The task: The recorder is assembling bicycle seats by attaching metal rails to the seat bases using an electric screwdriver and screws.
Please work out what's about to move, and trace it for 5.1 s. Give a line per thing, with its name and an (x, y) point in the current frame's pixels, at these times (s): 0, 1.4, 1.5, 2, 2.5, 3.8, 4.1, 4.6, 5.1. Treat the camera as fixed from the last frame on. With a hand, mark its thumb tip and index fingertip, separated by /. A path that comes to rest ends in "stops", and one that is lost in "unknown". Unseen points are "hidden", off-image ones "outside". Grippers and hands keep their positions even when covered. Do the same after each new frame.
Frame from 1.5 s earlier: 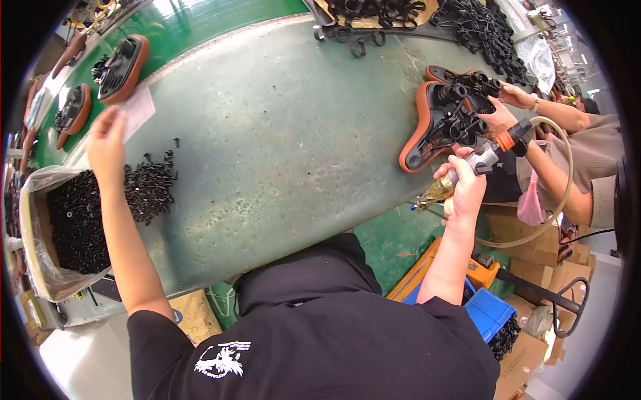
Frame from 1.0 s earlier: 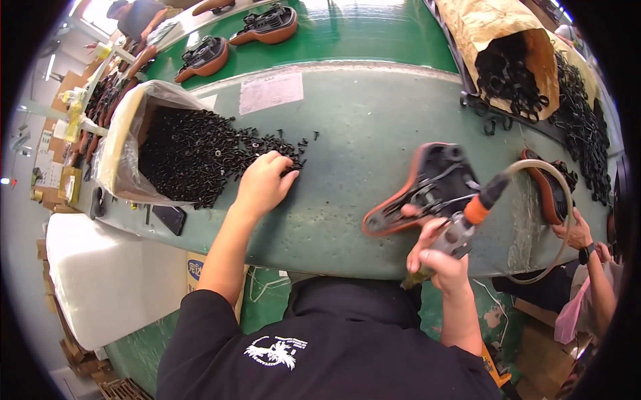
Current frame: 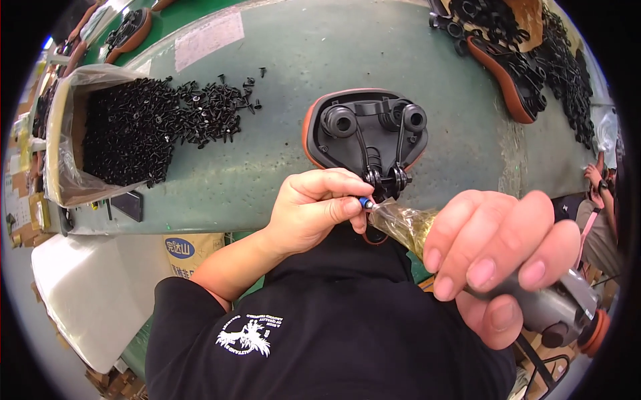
grey and orange powered screwdriver: (511, 284) (369, 131) (362, 130) (356, 113) hidden (570, 194) (567, 203) (539, 312) (528, 313)
brown and black bicycle seat: (367, 145) (370, 155) (369, 155) (375, 159) (371, 154) stops
small black screw: hidden hidden hidden hidden hidden hidden hidden (398, 187) (391, 217)
left hand: (349, 199)/(367, 186) (350, 138)/(334, 112) (349, 137)/(333, 112) (353, 138)/(336, 113) (263, 136)/(249, 126) (272, 124)/(266, 122) (290, 118)/(284, 113) (365, 208)/(383, 195) (390, 234)/(402, 213)
right hand: (483, 327)/(529, 283) (361, 124)/(356, 58) (354, 123)/(347, 58) (322, 110)/(327, 77) (598, 142)/(594, 132) (495, 64)/(490, 59) (521, 100)/(517, 100) (521, 366)/(554, 359) (504, 368)/(554, 341)

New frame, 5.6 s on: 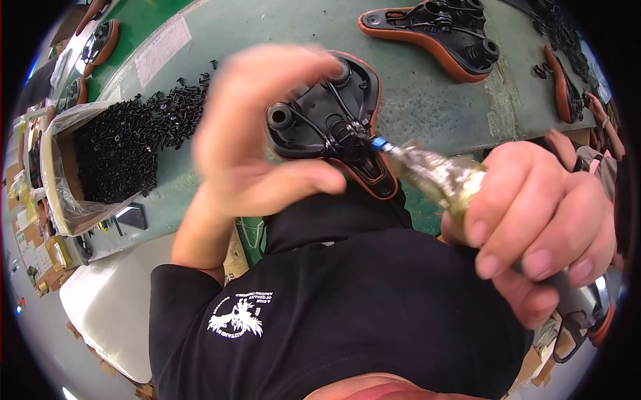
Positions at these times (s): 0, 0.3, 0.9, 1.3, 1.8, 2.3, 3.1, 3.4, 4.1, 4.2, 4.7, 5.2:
grey and orange powered screwdriver: (526, 245) (531, 192) (523, 184) (536, 140) (514, 79) (469, 77) (370, 78) (506, 89) (394, 90) (399, 122) (470, 178) (452, 208)
brown and black bicycle seat: (330, 118) (330, 118) (330, 118) (330, 118) (322, 117) (324, 137) (324, 142) (237, 64) (69, 82) stops
brown and black bicycle seat: (443, 36) (443, 36) (443, 36) (443, 36) (443, 36) (443, 36) (443, 36) (443, 36) (317, 62) (309, 93) stops
small black screw: (365, 137) (345, 86) (367, 106) (360, 69) (343, 23) (293, 44) hidden hidden hidden hidden hidden hidden
right hand: (526, 327)/(572, 288) (548, 306)/(601, 239) (550, 238)/(568, 197) (547, 213)/(567, 97) (517, 164)/(499, 46) (466, 178)/(458, 44) (308, 100)/(311, 52) (468, 67)/(472, 46) (375, 128)/(370, 110) (385, 156)/(380, 136) (494, 227)/(530, 116) (399, 272)/(463, 213)

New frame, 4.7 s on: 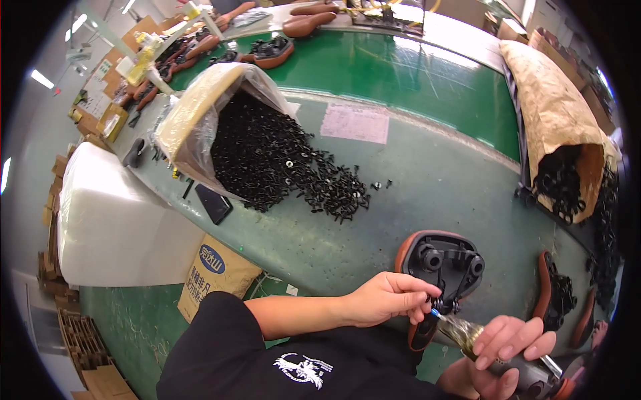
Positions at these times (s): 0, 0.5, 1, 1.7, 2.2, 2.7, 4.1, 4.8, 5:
grey and orange powered screwdriver: (511, 362) (498, 371) (517, 346) (452, 299) (458, 268) (503, 333) (531, 344) (506, 309) (514, 319)
brown and black bicycle seat: (438, 275) (438, 275) (442, 277) (422, 270) (411, 273) (422, 280) (451, 296) (425, 290) (436, 290)
left hand: (418, 291)/(435, 291) (412, 320)/(424, 317) (412, 268)/(426, 238) (424, 266)/(428, 243) (428, 268)/(427, 242) (394, 203)/(390, 192) (432, 279)/(459, 268) (440, 290)/(451, 272) (437, 289)/(453, 272)
right hand: (509, 379)/(536, 349) (465, 391)/(502, 373) (494, 359)/(523, 336) (444, 294)/(460, 270) (437, 254)/(456, 237) (487, 336)/(512, 316) (509, 341)/(533, 324) (472, 287)/(487, 280) (481, 304)/(503, 282)

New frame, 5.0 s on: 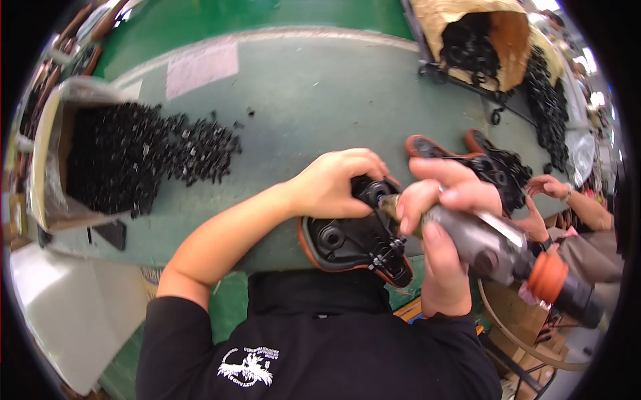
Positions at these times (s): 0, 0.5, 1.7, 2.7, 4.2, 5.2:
grey and orange powered screwdriver: (486, 245) (474, 224) (502, 311) (514, 309) (394, 221) (512, 296)
brown and black bicycle seat: (353, 232) (171, 9) stops
brown and black bicycle seat: (456, 163) (468, 180) (375, 196) (377, 200) (371, 207) (363, 204)
left hand: (366, 209)/(377, 183) (209, 39)/(196, 33) (356, 252)/(373, 242) (359, 185)/(353, 157) (358, 183)/(350, 156) (283, 128)/(279, 130)
right hand: (427, 232)/(450, 194) (450, 216)/(462, 202) (482, 344)/(517, 307) (493, 331)/(525, 304) (359, 196)/(387, 182) (495, 305)/(527, 286)

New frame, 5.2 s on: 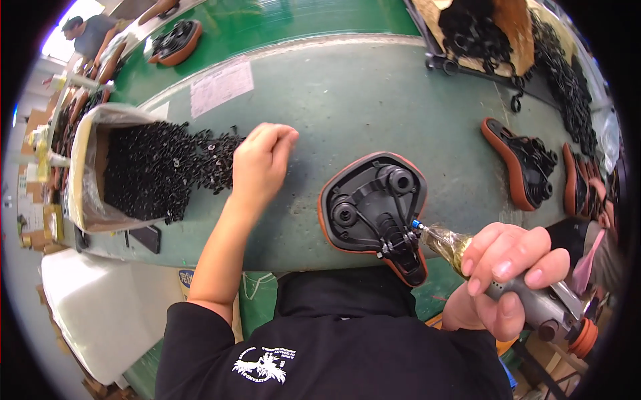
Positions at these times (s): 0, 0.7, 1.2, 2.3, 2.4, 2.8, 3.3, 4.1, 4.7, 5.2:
grey and orange powered screwdriver: (516, 292) (531, 305) (544, 282) (477, 206) (469, 199) (499, 220) (536, 199) (453, 238) (449, 335) (470, 336)
brown and black bicycle seat: (374, 210) (374, 210) (379, 213) (375, 219) (371, 219) (374, 219) (169, 42) stops
brown and black bicycle seat: (524, 163) (524, 163) (524, 163) (524, 163) (524, 163) (524, 163) (524, 163) (372, 199) (363, 194) (363, 194)
left hand: (293, 137)/(291, 139) (394, 255)/(409, 254) (367, 194)/(387, 164) (398, 199)/(401, 175) (397, 198)/(402, 175) (391, 195)/(403, 171) (217, 69)/(209, 61) (268, 172)/(262, 170) (353, 250)/(369, 245) (341, 240)/(341, 214)
right hand: (496, 303)/(534, 280) (503, 342)/(543, 315) (512, 284)/(548, 264) (448, 195)/(476, 176) (441, 194)/(451, 169) (453, 210)/(472, 165) (531, 180)/(533, 177) (433, 258)/(437, 233) (463, 356)/(501, 319) (438, 372)/(478, 344)

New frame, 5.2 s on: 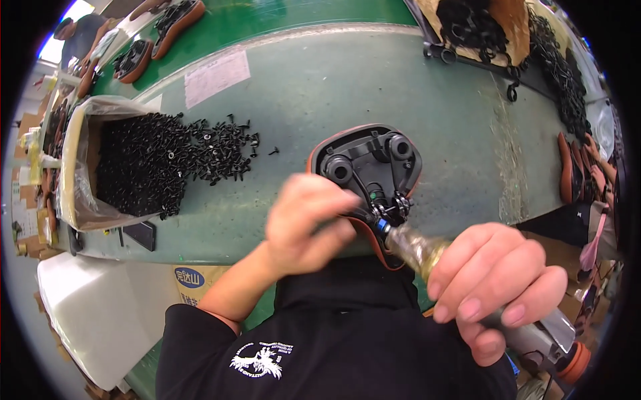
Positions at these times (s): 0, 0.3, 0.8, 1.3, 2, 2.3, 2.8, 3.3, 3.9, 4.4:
grey and orange powered screwdriver: (496, 310) (501, 259) (401, 209) (352, 230) (435, 260) (499, 253) (534, 282) (548, 265) (487, 230) (456, 191)
brown and black bicycle seat: (368, 178) (372, 184) (371, 182) (369, 186) (366, 191) (366, 191) (366, 191) (368, 194) (373, 220) (373, 227)
left hand: (349, 225)/(350, 198) (340, 181)/(337, 147) (335, 183)/(330, 151) (350, 186)/(338, 156) (321, 185)/(306, 164) (280, 153)/(276, 151) (391, 242)/(403, 228) (364, 169)/(385, 129) (382, 197)/(383, 170) (384, 201)/(382, 175)
right hand: (466, 351)/(506, 316) (471, 276)/(505, 230) (399, 213)/(392, 148) (358, 234)/(344, 204) (417, 255)/(451, 220) (472, 249)/(507, 223) (508, 320)/(551, 289) (510, 272)/(554, 244) (436, 223)/(463, 194) (400, 188)/(415, 162)

